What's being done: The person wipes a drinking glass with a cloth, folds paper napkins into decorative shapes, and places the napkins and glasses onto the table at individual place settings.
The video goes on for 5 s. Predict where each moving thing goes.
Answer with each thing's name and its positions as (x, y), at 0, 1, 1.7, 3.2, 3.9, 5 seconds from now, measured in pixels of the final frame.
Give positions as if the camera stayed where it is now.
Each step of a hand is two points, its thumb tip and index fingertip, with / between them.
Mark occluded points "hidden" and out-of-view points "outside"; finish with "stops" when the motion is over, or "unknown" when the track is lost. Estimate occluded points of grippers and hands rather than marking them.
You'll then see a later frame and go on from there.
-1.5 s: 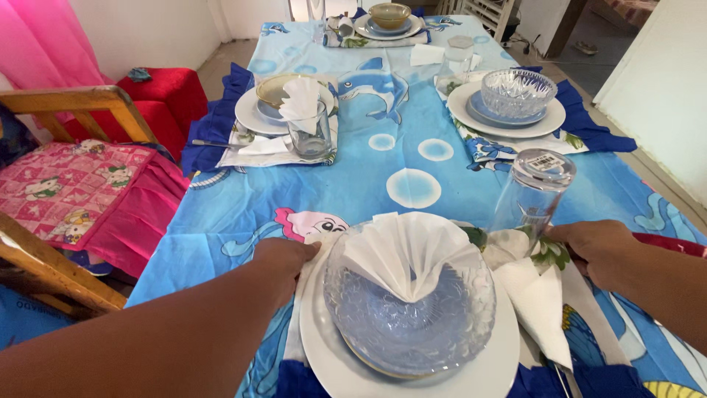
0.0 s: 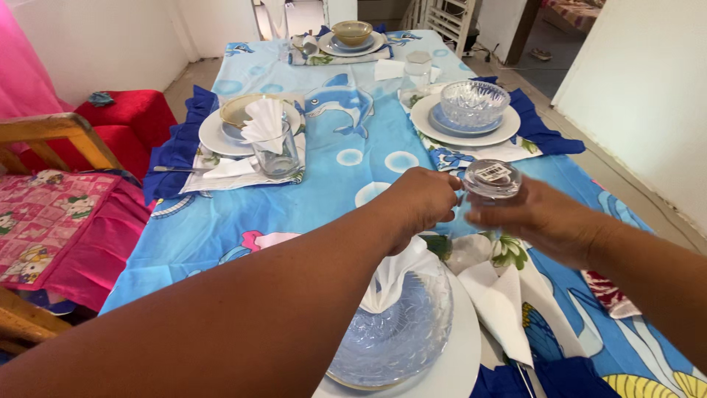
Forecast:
tall clear drinking glass: (492, 201) (473, 207) stops
left hand: (455, 201)/(469, 190) (292, 250)/(294, 219) (239, 216)/(244, 199) (94, 333)/(111, 338) (112, 189)/(141, 191) (272, 146)/(286, 134)
right hand: (472, 206)/(475, 183) (403, 281)/(403, 240) (351, 159)/(348, 157) (243, 209)/(262, 208) (231, 222)/(254, 215) (270, 155)/(304, 154)

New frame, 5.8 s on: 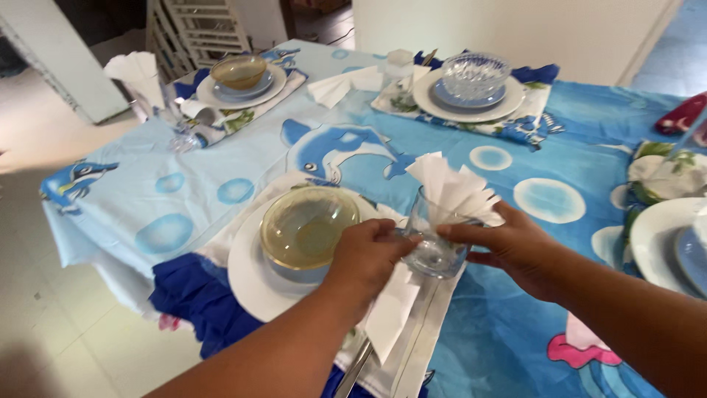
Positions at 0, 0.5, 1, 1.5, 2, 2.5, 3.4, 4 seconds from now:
short clear drinking glass: (440, 238) (446, 240) (446, 249) (460, 248) (477, 246) stops
white fan-folded paper napkin: (453, 190) (459, 204) (443, 226) (452, 215) stops
left hand: (419, 242)/(396, 227) (458, 221)/(413, 150) (431, 221)/(389, 168) (575, 198)/(571, 175) outside outside outside outside
right hand: (445, 225)/(459, 209) (444, 258)/(461, 186) (431, 269)/(463, 207) (582, 245)/(562, 233) outside outside (640, 162)/(634, 148) (681, 132)/(669, 128)

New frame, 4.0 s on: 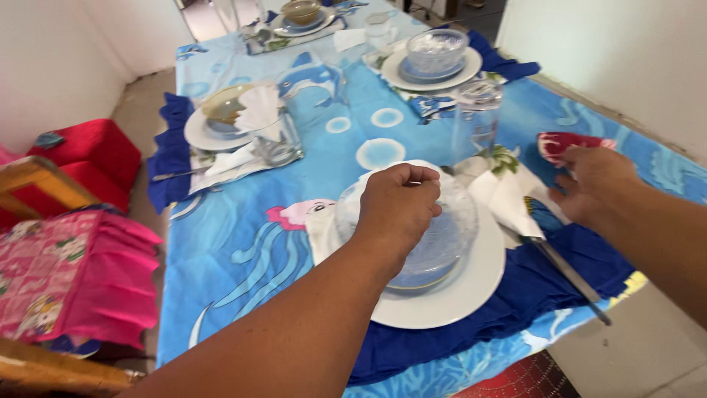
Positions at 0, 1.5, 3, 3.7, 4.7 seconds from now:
short clear drinking glass: (275, 136) (275, 136) (254, 128) (232, 97) (232, 97)
white fan-folded paper napkin: (260, 111) (260, 111) (260, 111) (264, 109) (211, 77)
red and white cloth: (572, 149) (250, 151) (333, 168) (299, 162) (242, 110)
left hand: (432, 189)/(437, 184) (225, 116)/(244, 122) (280, 157)/(278, 115) (294, 135)/(299, 92) (244, 45)/(255, 41)
right hand: (569, 157)/(573, 153) (274, 117)/(289, 120) (349, 153)/(352, 148) (307, 136)/(317, 132) (235, 67)/(251, 97)

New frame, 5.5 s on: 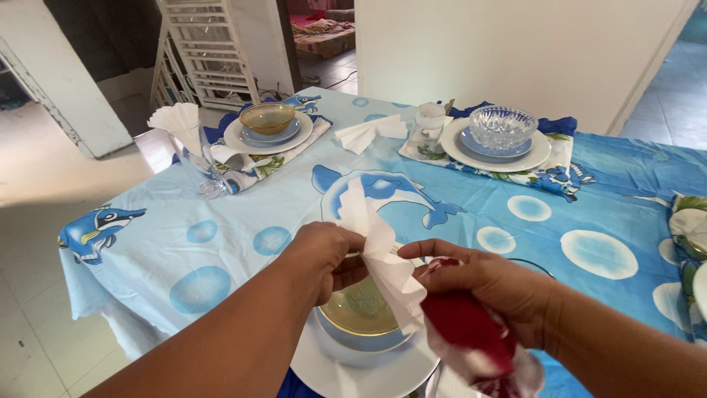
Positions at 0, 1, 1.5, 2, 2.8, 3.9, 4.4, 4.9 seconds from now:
short clear drinking glass: (528, 271) (528, 271) (528, 271) (528, 271) (528, 271) (522, 304) (567, 304) (547, 292)
white fan-folded paper napkin: (381, 256) (375, 256) (375, 266) (377, 267) (360, 275) (344, 291) stops
red and white cloth: (473, 332) (441, 350) (443, 340) (442, 346) (445, 358) (580, 288) (540, 248) (551, 255)
left hand: (369, 239)/(361, 231) (353, 280)/(335, 250) (349, 267)/(345, 235) (370, 271)/(368, 232) (351, 285)/(306, 209) (539, 318)/(451, 257) (509, 206)/(517, 230) (493, 193)/(476, 248)
right hand: (421, 275)/(405, 261) (410, 270)/(414, 276) (406, 270)/(416, 275) (396, 271)/(422, 270) (395, 291)/(422, 268) (620, 253)/(609, 254) (551, 244)/(539, 200) (582, 245)/(533, 207)

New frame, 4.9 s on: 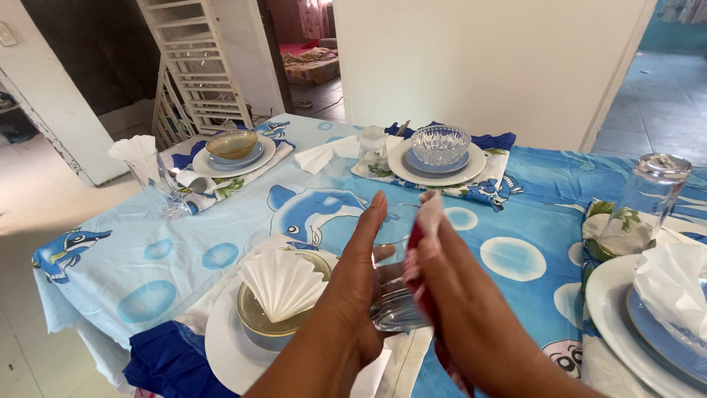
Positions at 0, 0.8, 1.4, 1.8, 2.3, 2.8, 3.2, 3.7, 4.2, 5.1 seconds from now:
short clear drinking glass: (398, 276) (425, 256) (417, 260) (436, 262) (362, 264) (373, 265) (362, 239) (359, 234) (409, 228) (405, 205)
red and white cloth: (424, 249) (455, 224) (455, 236) (456, 212) (364, 238) (368, 215) (364, 212) (357, 191) (423, 188) (433, 198)
left hand: (373, 199)/(393, 249) (437, 232)/(454, 249) (423, 235)/(439, 259) (400, 191)/(423, 247) (311, 187)/(391, 211) (336, 170)/(384, 208) (324, 161)/(365, 207) (309, 151)/(371, 181) (419, 203)/(407, 226) (452, 234)/(374, 169)
right hand: (432, 238)/(421, 210) (438, 151)/(430, 206) (429, 155)/(427, 210) (444, 152)/(435, 203) (372, 242)/(360, 198) (380, 239)/(379, 187) (385, 208)/(399, 186) (365, 191)/(372, 160) (399, 133)/(413, 190) (402, 135)/(396, 148)

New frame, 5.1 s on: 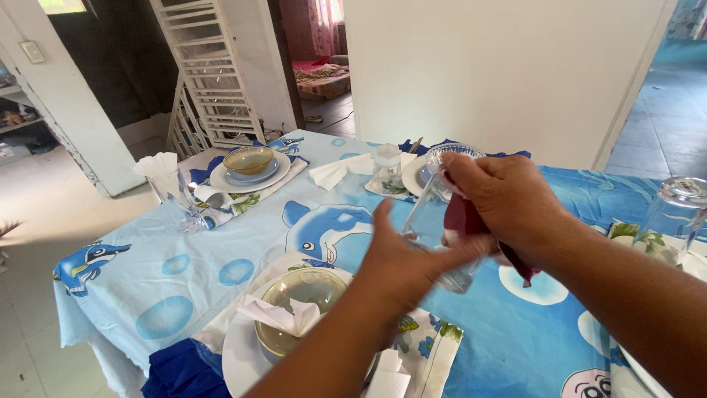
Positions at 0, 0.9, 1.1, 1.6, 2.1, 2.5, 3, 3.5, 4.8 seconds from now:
short clear drinking glass: (444, 230) (439, 247) (435, 238) (436, 248) (438, 252) (429, 258) (454, 283) (446, 273) (445, 236)
red and white cloth: (473, 223) (482, 253) (475, 246) (474, 255) (475, 257) (471, 258) (485, 282) (488, 269) (497, 222)
left hand: (500, 263)/(407, 191) (481, 275)/(412, 217) (489, 282)/(402, 194) (491, 276)/(427, 194) (473, 299)/(406, 217) (439, 253)/(398, 266) (417, 240)/(463, 299) (458, 248)/(408, 243) (391, 178)/(445, 228)
right hand: (443, 160)/(433, 171) (461, 190)/(459, 233) (458, 175)/(454, 211) (466, 186)/(458, 233) (456, 184)/(447, 220) (448, 187)/(439, 221) (468, 208)/(464, 253) (469, 194)/(468, 237) (483, 157)/(464, 185)

